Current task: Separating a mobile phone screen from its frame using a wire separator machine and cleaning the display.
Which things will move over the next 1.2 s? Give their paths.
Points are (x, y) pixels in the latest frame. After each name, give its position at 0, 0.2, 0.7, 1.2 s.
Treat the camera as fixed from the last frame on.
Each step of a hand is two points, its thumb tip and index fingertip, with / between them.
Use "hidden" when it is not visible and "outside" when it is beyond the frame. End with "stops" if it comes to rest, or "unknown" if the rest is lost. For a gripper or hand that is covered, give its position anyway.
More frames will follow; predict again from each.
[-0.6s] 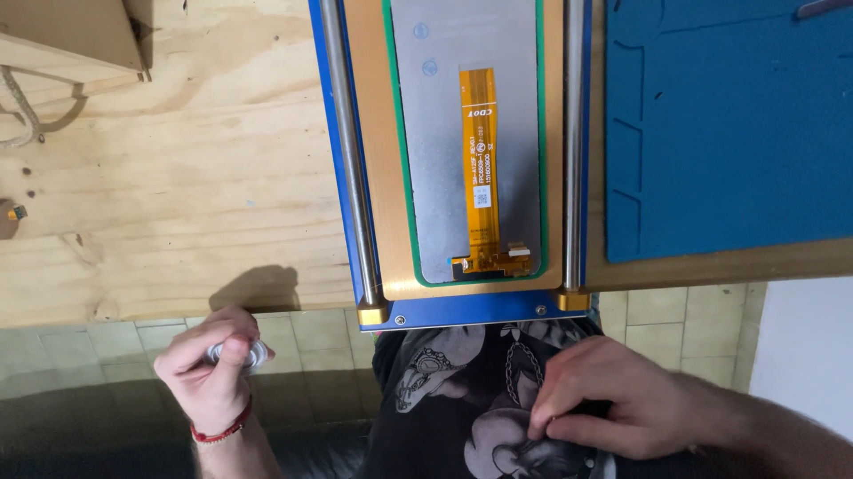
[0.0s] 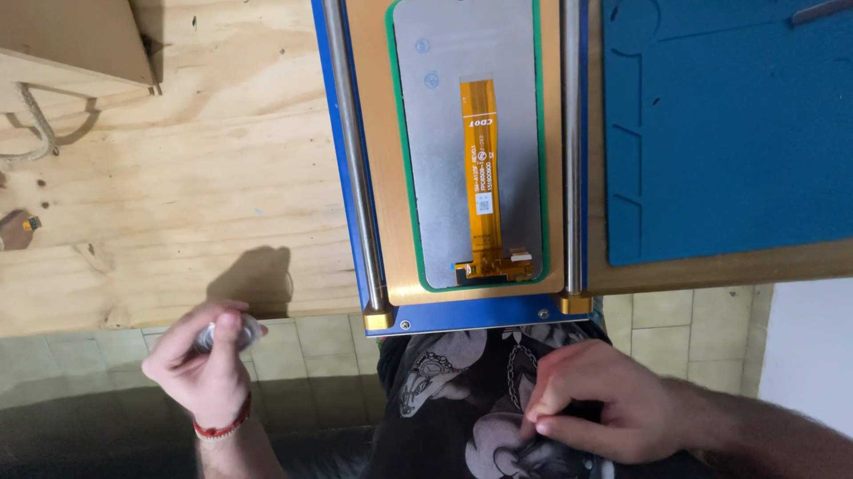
small silver-grey bottle: (229, 334) (219, 315) (214, 309) (219, 303)
left hand: (230, 310)/(239, 312) (217, 286)/(228, 288) (215, 278)/(225, 283) (220, 274)/(229, 278)
right hand: (534, 423)/(533, 432) (540, 429)/(532, 432) (537, 421)/(525, 433) (632, 417)/(612, 425)

